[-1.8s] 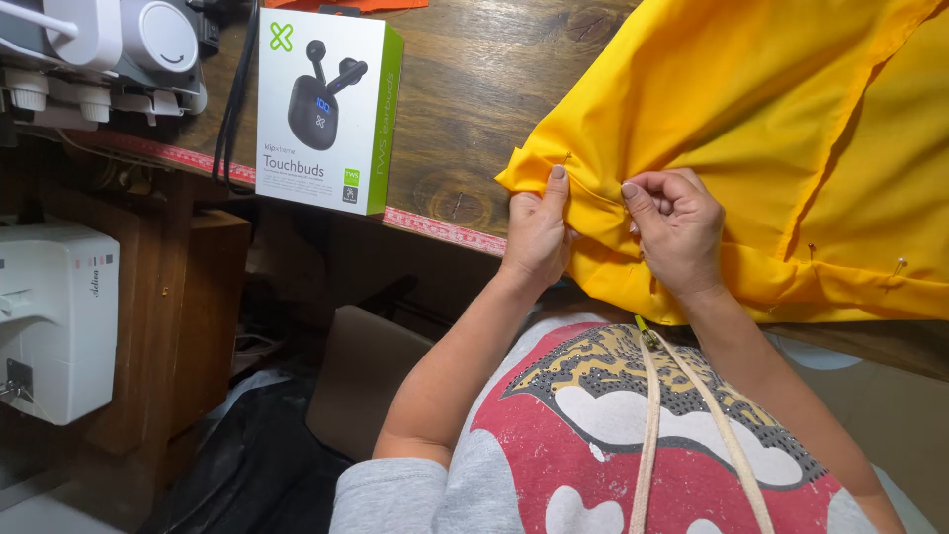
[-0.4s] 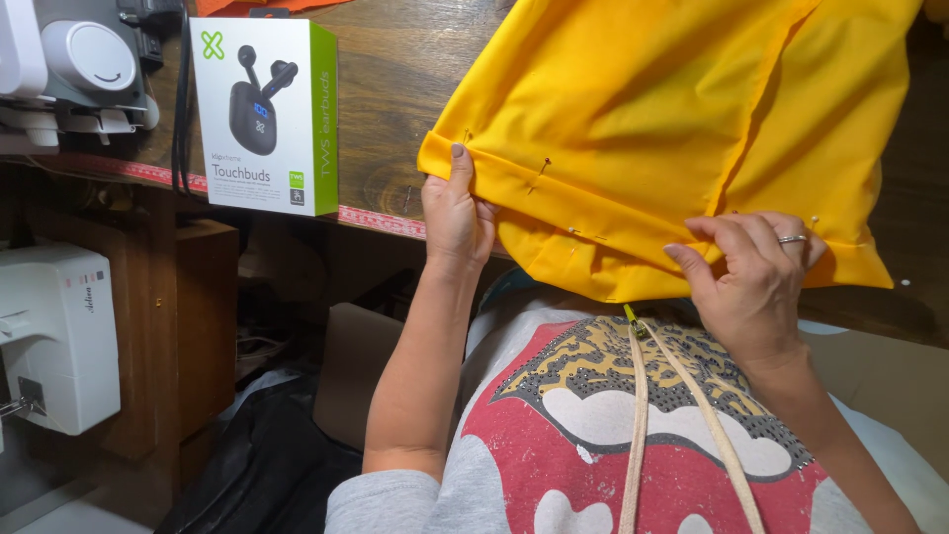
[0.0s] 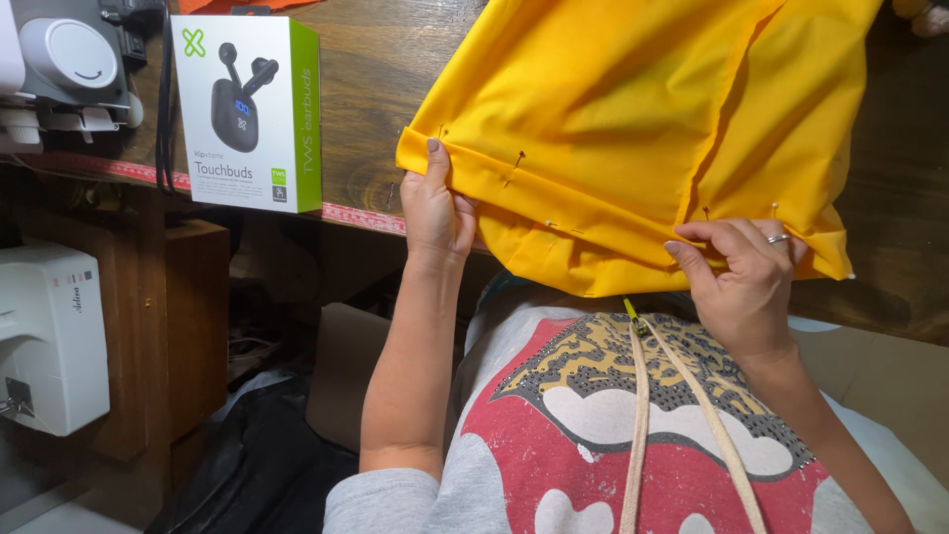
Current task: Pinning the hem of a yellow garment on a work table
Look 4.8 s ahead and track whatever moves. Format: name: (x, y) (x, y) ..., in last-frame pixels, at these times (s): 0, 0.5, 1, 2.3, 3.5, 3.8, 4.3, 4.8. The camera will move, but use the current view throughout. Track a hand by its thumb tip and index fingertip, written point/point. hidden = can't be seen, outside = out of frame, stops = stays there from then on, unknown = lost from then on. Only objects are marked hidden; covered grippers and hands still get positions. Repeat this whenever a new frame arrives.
yellow garment: (652, 141) (644, 137) (645, 137) (637, 133) (642, 126) (645, 125) stops
left hand: (433, 140)/(441, 122) (428, 141)/(438, 126) (422, 142)/(432, 127) (424, 131)/(443, 131) (523, 168)/(533, 178) (527, 166)/(538, 176) (553, 176)/(544, 182) (542, 167)/(546, 178)
right hand: (668, 242)/(681, 236) (661, 228)/(680, 241) (652, 224)/(665, 222) (637, 247)/(602, 208) (639, 258)/(612, 214) (641, 257)/(611, 214) (611, 227)/(603, 200) (575, 201)/(580, 203)

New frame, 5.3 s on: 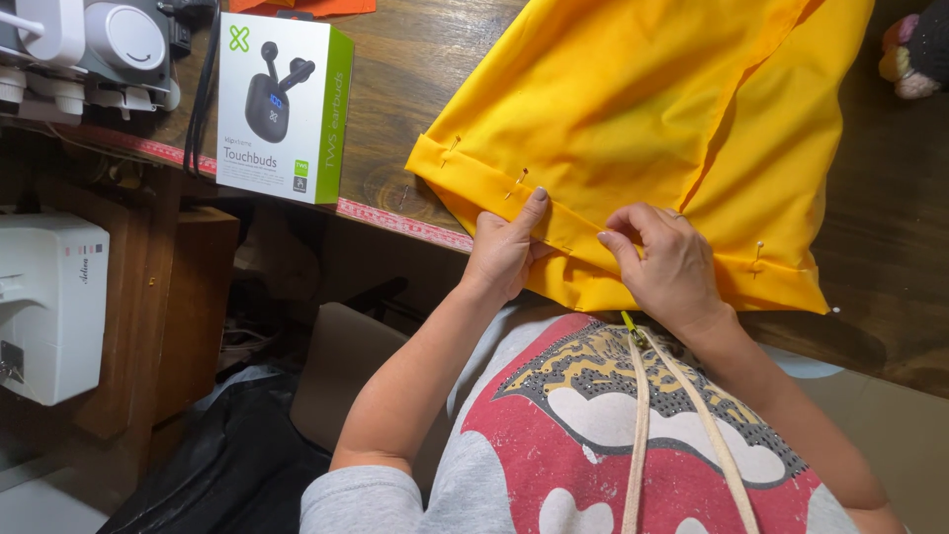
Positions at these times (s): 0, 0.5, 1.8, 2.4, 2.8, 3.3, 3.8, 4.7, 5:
left hand: (550, 184)/(554, 196) (554, 192)/(555, 203) (577, 197)/(558, 198) (580, 200)/(562, 202) (581, 202)/(561, 203) (579, 208)/(561, 204) (584, 210)/(566, 203) (469, 151)/(484, 150) (467, 179)/(449, 171)
right hand: (603, 232)/(612, 228) (600, 232)/(615, 228) (597, 214)/(603, 216) (614, 207)/(624, 213) (608, 215)/(615, 222) (608, 205)/(612, 208) (600, 206)/(598, 207) (645, 264)/(660, 245) (651, 264)/(659, 245)

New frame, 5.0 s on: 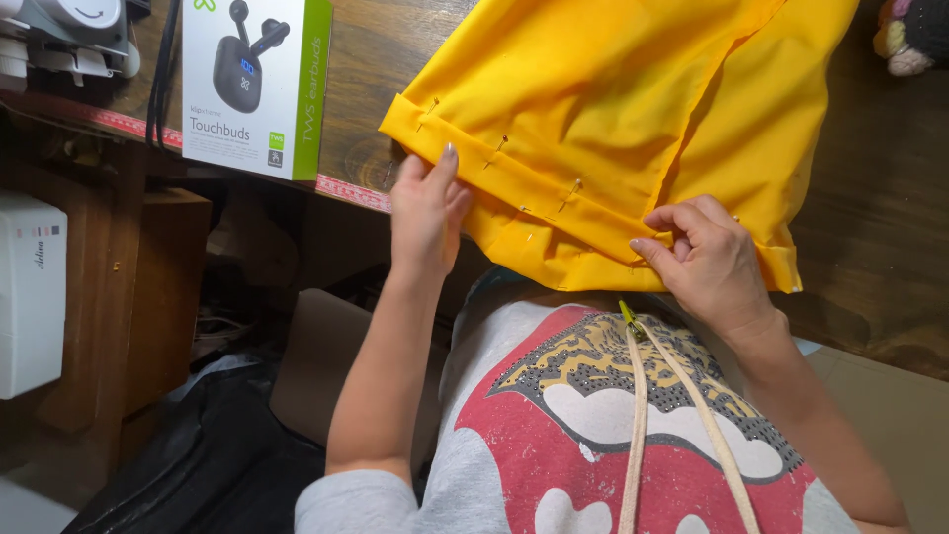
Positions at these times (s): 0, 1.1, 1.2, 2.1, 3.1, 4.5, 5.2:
left hand: (453, 154)/(434, 145) (634, 237)/(641, 226) (636, 236)/(639, 231) (621, 220)/(635, 208) (656, 264)/(639, 232) (629, 236)/(623, 223) (639, 239)/(632, 240)
right hand: (642, 243)/(650, 223) (656, 249)/(661, 226) (664, 246)/(674, 226) (654, 234)/(660, 236) (672, 236)/(664, 229) (660, 238)/(659, 235) (654, 240)/(652, 234)

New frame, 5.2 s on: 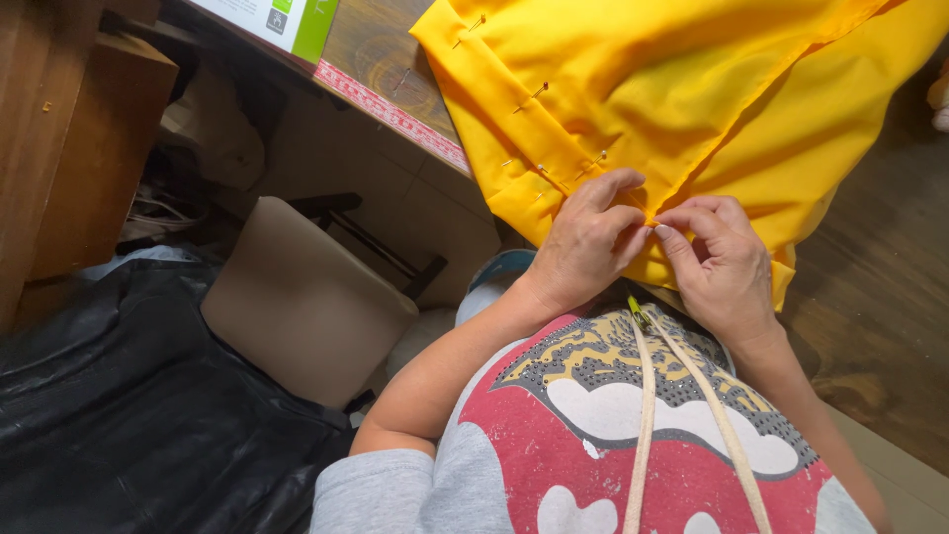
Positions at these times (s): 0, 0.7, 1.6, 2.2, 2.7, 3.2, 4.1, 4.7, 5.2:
left hand: (647, 223)/(639, 223) (647, 233)/(631, 226) (636, 217)/(640, 212) (640, 230)/(633, 227) (639, 231)/(628, 216) (635, 217)/(630, 217) (640, 208)/(632, 215) (636, 197)/(635, 207) (639, 211)/(636, 201)
right hand: (660, 228)/(659, 223) (662, 226)/(657, 211) (654, 231)/(657, 228) (650, 224)/(653, 223) (649, 223)/(642, 213) (644, 223)/(661, 214) (661, 212)/(676, 210) (690, 231)/(682, 217) (699, 248)/(653, 208)

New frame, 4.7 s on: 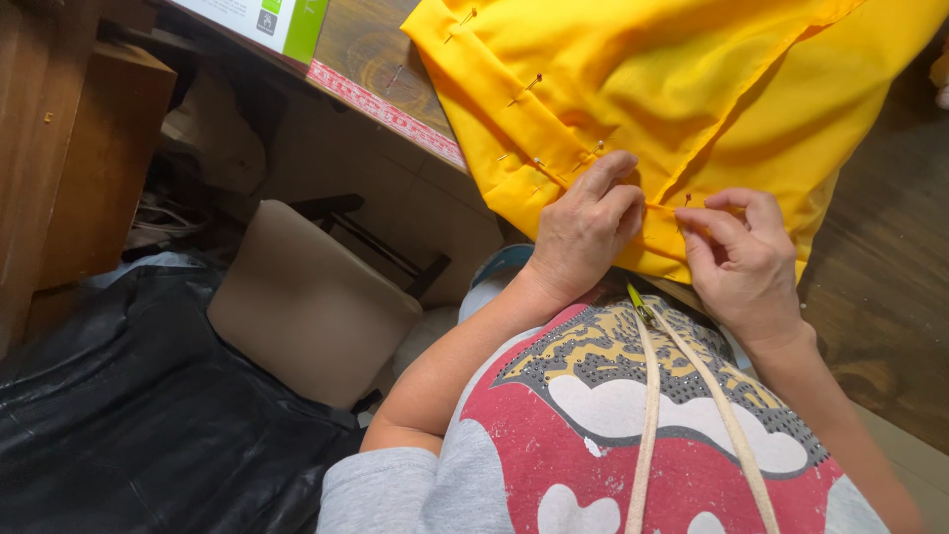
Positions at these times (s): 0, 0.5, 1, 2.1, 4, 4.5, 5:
yellow garment: (675, 107) (679, 108) (662, 106) (656, 120) (674, 95) (674, 99) (669, 103)
left hand: (633, 193)/(631, 204) (636, 207)/(633, 197) (606, 238)/(598, 214) (614, 219)/(616, 253) (644, 199)/(648, 205) (640, 196)/(640, 200) (641, 203)/(642, 209)
right hand: (689, 227)/(681, 213) (699, 243)/(650, 204) (672, 242)/(636, 203) (641, 240)/(634, 214) unknown

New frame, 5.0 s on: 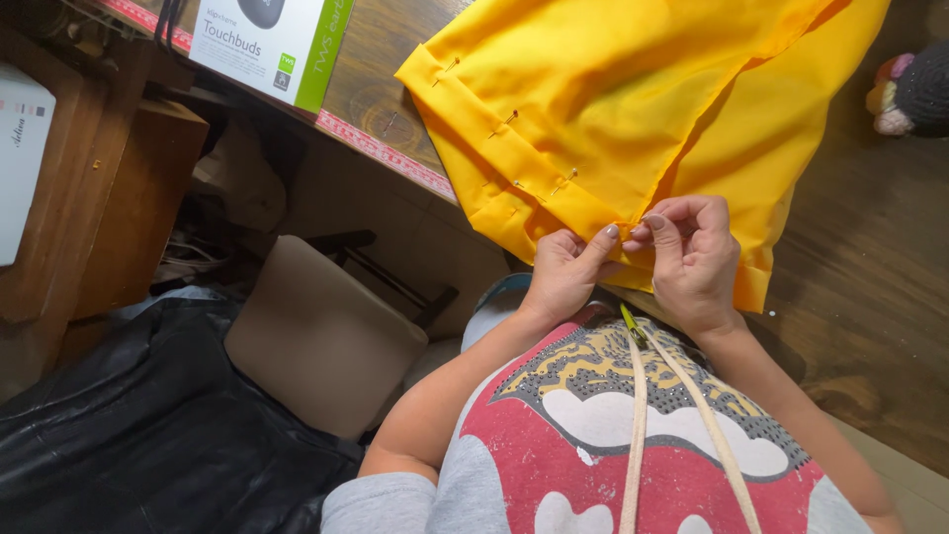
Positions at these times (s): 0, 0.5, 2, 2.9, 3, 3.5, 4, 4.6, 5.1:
yellow garment: (641, 133) (642, 133) (645, 135) (646, 120) (645, 116) (631, 130) (640, 130) (647, 104) (667, 74)
left hand: (621, 224)/(624, 229) (619, 221)/(620, 223) (624, 220)/(626, 225) (628, 228)/(621, 227) (634, 227)/(627, 230) (592, 214)/(602, 231) (606, 219)/(614, 240) (537, 192)/(580, 175) (613, 58)/(607, 60)
right hand: (657, 207)/(663, 218) (638, 219)/(645, 229) (635, 202)/(639, 203) (621, 271)/(644, 220) (633, 270)/(642, 236) (645, 288)/(647, 287) (613, 270)/(616, 270) (609, 253)/(629, 227) (721, 206)/(717, 172)

